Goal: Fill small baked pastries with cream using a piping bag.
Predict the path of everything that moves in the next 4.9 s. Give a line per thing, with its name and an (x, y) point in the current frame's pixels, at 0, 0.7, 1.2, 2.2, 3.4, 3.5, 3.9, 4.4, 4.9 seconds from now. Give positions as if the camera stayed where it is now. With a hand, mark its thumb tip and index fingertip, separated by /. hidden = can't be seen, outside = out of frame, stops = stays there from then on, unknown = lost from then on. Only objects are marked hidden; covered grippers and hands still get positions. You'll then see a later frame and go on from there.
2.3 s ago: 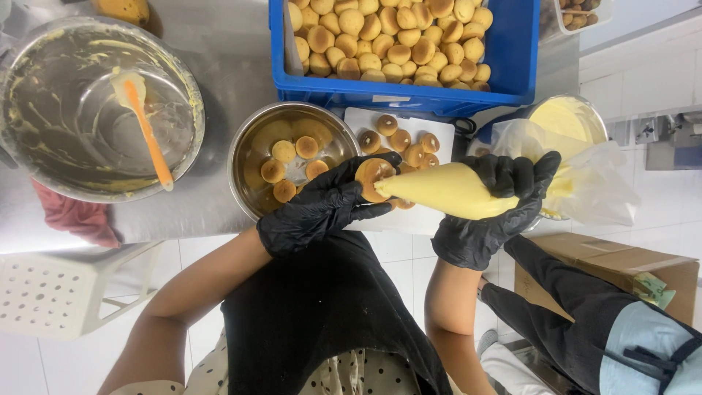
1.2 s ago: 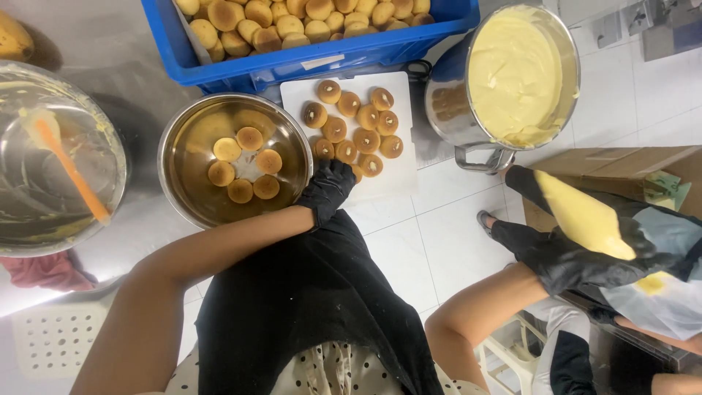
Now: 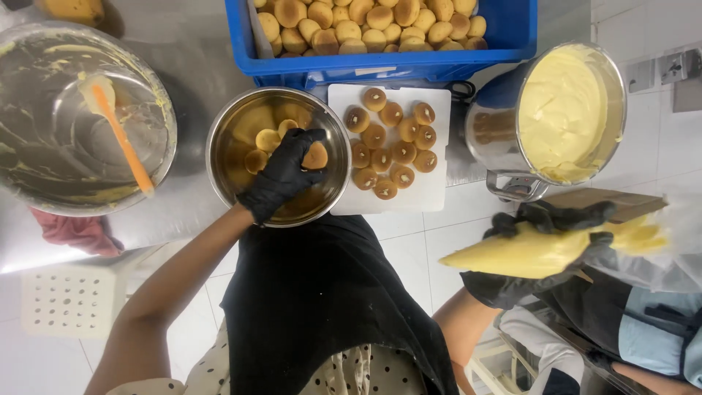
piping bag of yellow cream: (537, 251) (444, 203) (429, 210) (424, 217) (543, 229) (558, 231) (574, 250) (494, 216) (471, 207)
small round golden pastry: (314, 156) (352, 209) (357, 208) (356, 202) (371, 148) (384, 144) stops
small round golden pastry: (288, 128) (288, 128) (288, 128) (288, 128) (288, 128) (288, 128) (288, 128) (295, 132) (361, 190)
left hand: (322, 171)/(319, 131) (372, 232)/(376, 181) (381, 227)/(386, 188) (380, 220)/(382, 175) (381, 166)/(379, 130) (389, 162)/(391, 129) (385, 144)/(402, 114) (296, 151)/(293, 97) (363, 216)/(379, 156)
right hand: (556, 231)/(583, 197) (535, 179)/(487, 206) (511, 194)/(444, 223) (469, 211)/(429, 232) (604, 219)/(580, 247) (604, 248)/(600, 222) (597, 276)/(620, 255) (553, 210)/(537, 200) (594, 206)/(525, 232)

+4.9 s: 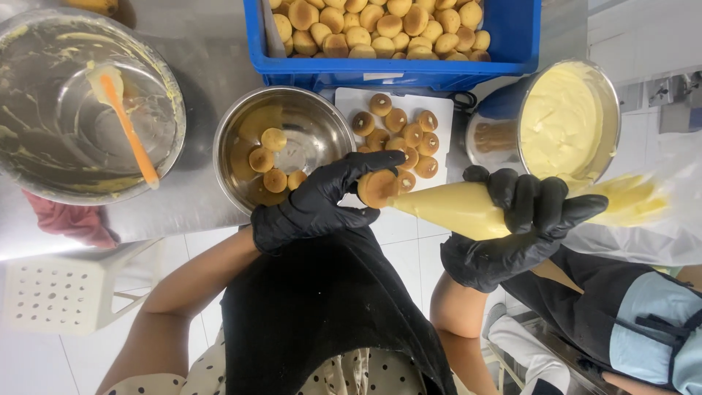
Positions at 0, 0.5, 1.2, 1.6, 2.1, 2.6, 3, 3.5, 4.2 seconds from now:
piping bag of yellow cream: (483, 210) (478, 232) (466, 231) (465, 226) (470, 219) (511, 219) (556, 229) (637, 301) (533, 247)
small round golden pastry: (377, 189) (386, 210) (391, 207) (390, 206) (393, 205) (410, 214) (404, 193) (399, 174) (399, 174)
small round golden pastry: (273, 139) (273, 139) (273, 139) (273, 139) (273, 139) (273, 139) (273, 139) (273, 139) (390, 188)
left hand: (377, 215)/(396, 156) (391, 237)/(403, 167) (396, 239)/(405, 169) (394, 238)/(405, 167) (396, 236)/(409, 168) (407, 249)/(436, 190) (394, 187)/(401, 168) (384, 167)/(395, 137) (374, 184)/(407, 161)
right hand: (601, 212)/(536, 235) (630, 252)/(528, 271) (562, 230)/(488, 247) (494, 215)/(558, 199) (543, 209)/(505, 218) (611, 195)/(578, 242) (573, 242)/(601, 212) (610, 299)/(646, 273) (619, 292)/(588, 239)

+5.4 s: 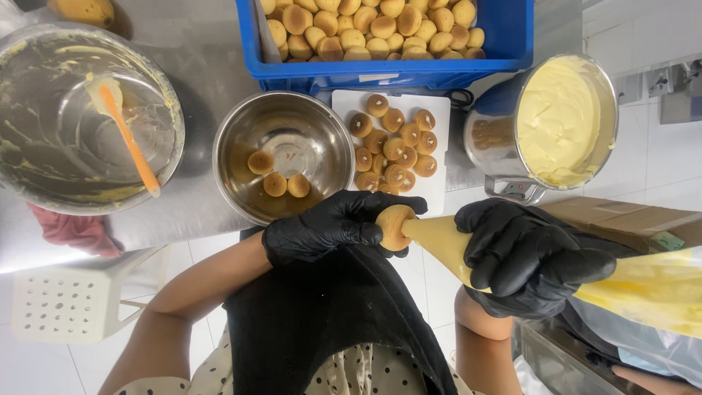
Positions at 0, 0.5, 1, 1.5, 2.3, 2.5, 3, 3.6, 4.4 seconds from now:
piping bag of yellow cream: (477, 250) (475, 247) (542, 234) (580, 266) (530, 254) (483, 232) (459, 239) (473, 257) (460, 247)
small round golden pastry: (395, 227) (391, 227) (394, 201) (388, 120) (379, 123) stops
small round golden pastry: (260, 162) (260, 162) (260, 162) (260, 162) (290, 158) (297, 157) (379, 220) (387, 233) (379, 235)
left hand: (384, 235)/(418, 207) (384, 235)/(419, 206) (384, 212)/(408, 187) (378, 131)/(391, 112) (264, 154)/(260, 150) (304, 175)/(306, 142) (385, 247)/(396, 183) (383, 265)/(408, 205) (379, 263)/(403, 206)
right hand: (614, 275)/(511, 283) (606, 260)/(517, 278) (603, 225)/(585, 229) (618, 290)/(616, 270) (592, 246)/(597, 253) (580, 210)/(539, 233) (567, 251)/(484, 239) (566, 275)/(468, 283) (508, 238)/(440, 261)

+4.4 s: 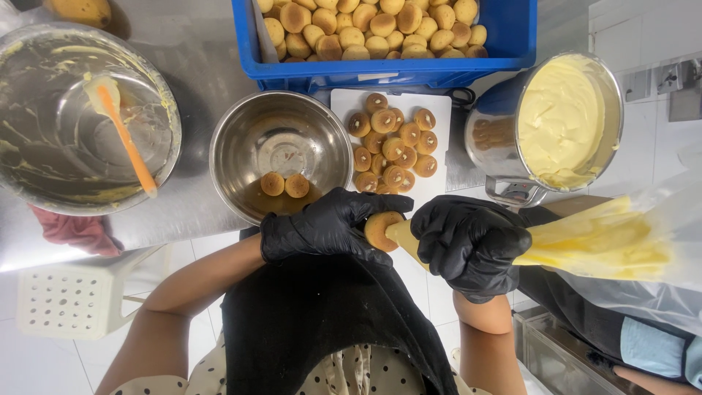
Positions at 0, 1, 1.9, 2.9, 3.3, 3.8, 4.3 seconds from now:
piping bag of yellow cream: (466, 244) (470, 223) (613, 215) (621, 255) (559, 261) (467, 239) (475, 261)
small round golden pastry: (384, 232) (382, 233) (386, 200) (260, 149) stops
small round golden pastry: (272, 183) (272, 183) (272, 183) (297, 175) (303, 173) (381, 220) (387, 236)
left hand: (383, 260)/(408, 202) (380, 255)/(414, 205) (379, 232)/(396, 172) (275, 173)/(270, 157) (309, 193)/(302, 160) (390, 243)/(404, 183) (385, 273)/(411, 204)
right hand: (516, 235)/(446, 258) (579, 196)/(518, 241) (614, 220)/(667, 211) (671, 284)/(662, 258) (626, 267)/(628, 230) (582, 259)/(492, 261) (619, 325)/(496, 302)

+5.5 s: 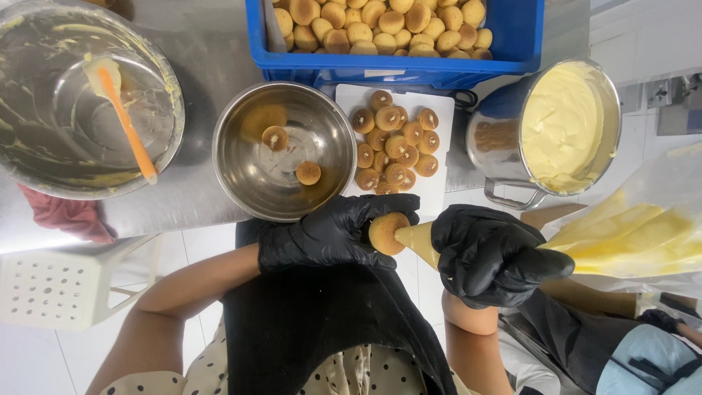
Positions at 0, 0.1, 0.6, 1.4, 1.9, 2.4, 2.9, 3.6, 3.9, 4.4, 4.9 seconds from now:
piping bag of yellow cream: (472, 249) (471, 248) (468, 234) (472, 236) (554, 238) (488, 240) (454, 216) (436, 219) (434, 212) (424, 189) (427, 183)
small round golden pastry: (388, 233) (388, 233) (388, 235) (360, 174) (297, 139) (300, 147) stops
small round golden pastry: (308, 172) (308, 172) (308, 172) hidden hidden (351, 189) (368, 222) (361, 222) (361, 217) (354, 205) (364, 196)
left hand: (389, 261)/(412, 203) (388, 261)/(412, 203) (389, 263)/(416, 210) (363, 202)/(372, 153) (306, 156)/(302, 151) (356, 212)/(364, 168) (379, 241)/(387, 180) (381, 244)/(378, 172) (380, 241)/(378, 168) (374, 229)/(368, 158) (385, 217)/(374, 150)
right hand: (567, 270)/(477, 271) (573, 266)/(478, 277) (594, 217)/(523, 262) (586, 215)/(534, 260) (653, 243)/(608, 279) (562, 235)/(542, 228) (546, 206)/(467, 254) (513, 218)/(429, 242) (500, 198)/(432, 226) (478, 161)/(431, 197) (483, 162)/(426, 189)

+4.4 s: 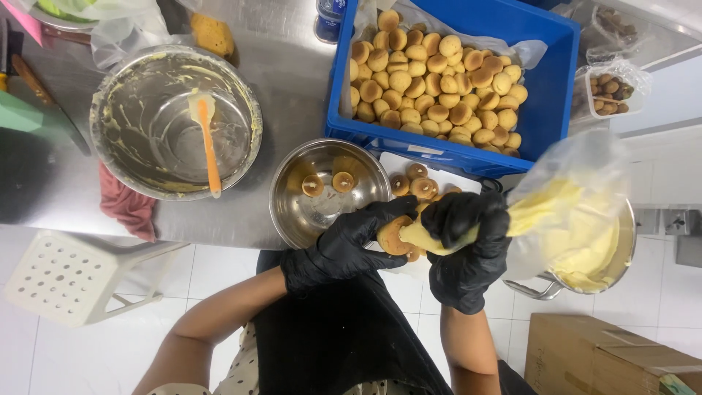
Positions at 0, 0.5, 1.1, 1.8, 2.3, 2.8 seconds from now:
piping bag of yellow cream: (461, 232) (462, 230) (471, 228) (458, 229) (638, 304) (590, 341)
small round golden pastry: (395, 235) (403, 230) (406, 234) (403, 237) (353, 210) (299, 202)
left hand: (403, 263)/(410, 200) (413, 255)/(415, 194) (411, 267)/(423, 196) (402, 268)/(422, 201) (349, 230)/(359, 193) (291, 218)/(297, 200)
right hand: (512, 216)/(464, 241) (515, 220)/(458, 235) (529, 213)/(485, 222) (536, 218)/(502, 216) outside/(673, 286) (571, 304)/(576, 303)

